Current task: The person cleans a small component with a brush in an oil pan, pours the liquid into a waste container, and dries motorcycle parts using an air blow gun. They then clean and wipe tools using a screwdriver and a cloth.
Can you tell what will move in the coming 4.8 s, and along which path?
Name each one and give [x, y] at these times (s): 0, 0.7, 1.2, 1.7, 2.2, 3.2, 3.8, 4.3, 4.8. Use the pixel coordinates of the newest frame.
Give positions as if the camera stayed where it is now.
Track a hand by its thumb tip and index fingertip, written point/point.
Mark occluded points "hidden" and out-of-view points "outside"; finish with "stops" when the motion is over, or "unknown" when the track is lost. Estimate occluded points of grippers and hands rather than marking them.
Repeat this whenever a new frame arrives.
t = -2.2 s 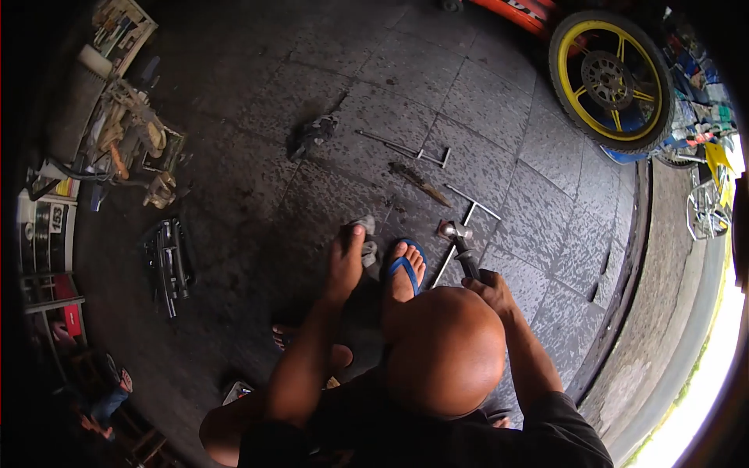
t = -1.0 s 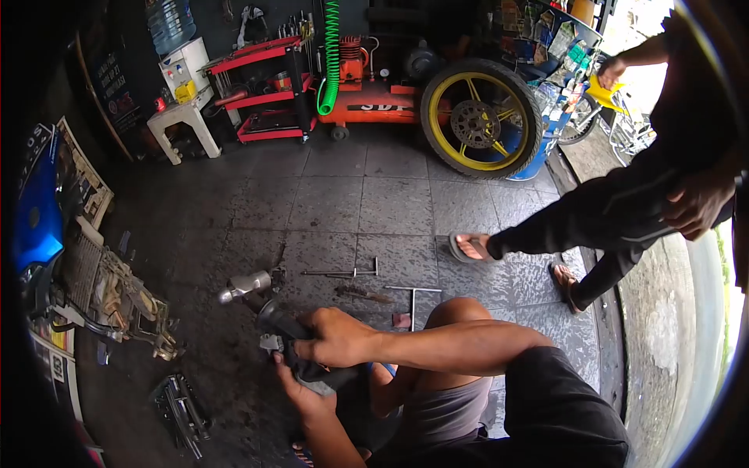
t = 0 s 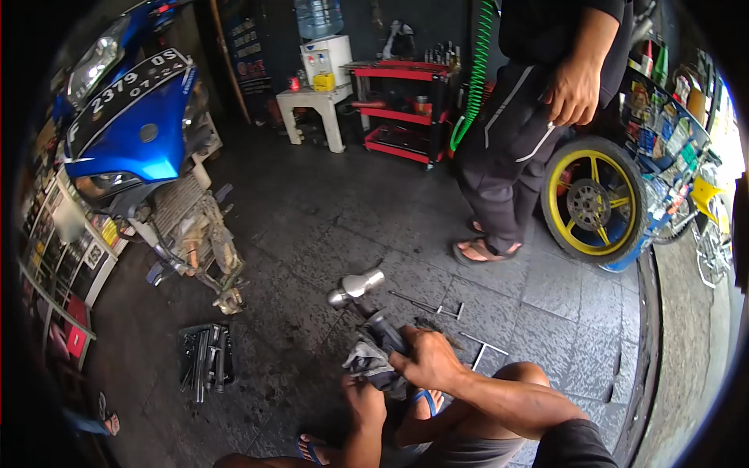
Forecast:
ball-peen hammer with black handle: [378, 325] [388, 318] [385, 327] [371, 331] [316, 369] [344, 334] [347, 342] [365, 336] [365, 349]
grey wiping cloth: [372, 363] [370, 377] [379, 389] [397, 374] [342, 394] [360, 351] [362, 355] [368, 341] [368, 360]
left hand: [371, 361]/[377, 352] [366, 369]/[369, 350] [361, 380]/[376, 367] [389, 360]/[395, 344] [329, 368]/[337, 367] [353, 339]/[358, 344] [358, 347]/[364, 349] [375, 337]/[372, 337] [383, 357]/[386, 358]
right hand: [394, 355]/[405, 340] [387, 346]/[389, 347] [384, 351]/[390, 346] [376, 359]/[379, 343] [343, 402]/[349, 373] [357, 321]/[362, 327] [355, 325]/[366, 339] [367, 333]/[360, 338] [365, 345]/[364, 347]

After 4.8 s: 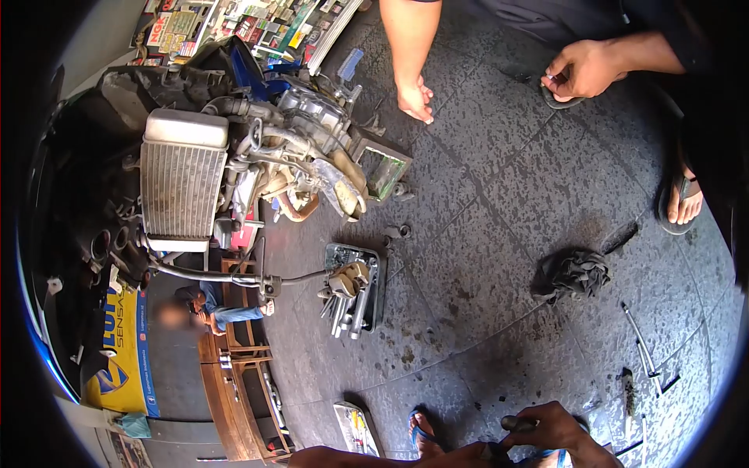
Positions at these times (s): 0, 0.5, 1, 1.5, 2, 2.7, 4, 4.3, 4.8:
ball-peen hammer with black handle: [510, 435] outside outside outside outside outside outside outside outside
grey wiping cloth: [496, 456] outside outside outside outside outside outside outside outside
left hand: outside/[516, 467] outside outside outside outside outside outside outside outside
right hand: [509, 441]/[514, 424] outside/[501, 463] outside outside outside outside outside outside outside

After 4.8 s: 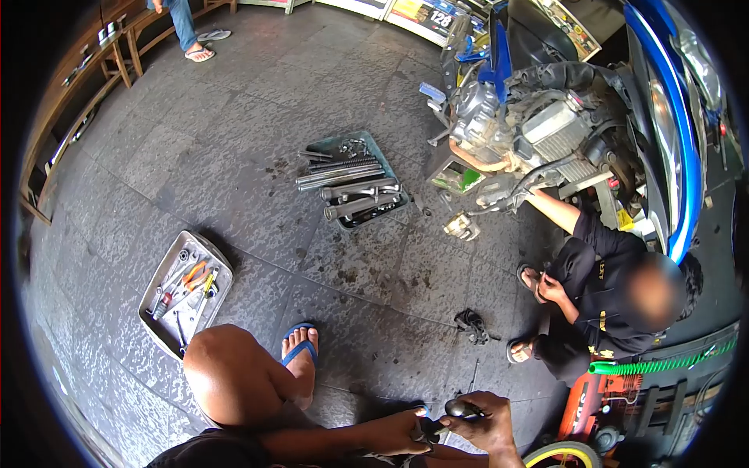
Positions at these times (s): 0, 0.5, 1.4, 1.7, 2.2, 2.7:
ball-peen hammer with black handle: [441, 422] [461, 414] [444, 427] [436, 406] [383, 383] [339, 366]
grey wiping cloth: [415, 435] [393, 412] [421, 442] [414, 428] [374, 436] [342, 415]
left hand: [432, 447]/[428, 438] [437, 435]/[430, 409] [429, 453]/[424, 445] [428, 436]/[427, 423] [400, 409]/[404, 410] [361, 388]/[364, 389]
right hand: [440, 418]/[456, 404] [488, 397]/[496, 394] [446, 417]/[458, 406] [447, 395]/[468, 359] [467, 345]/[472, 335] [490, 284]/[502, 262]

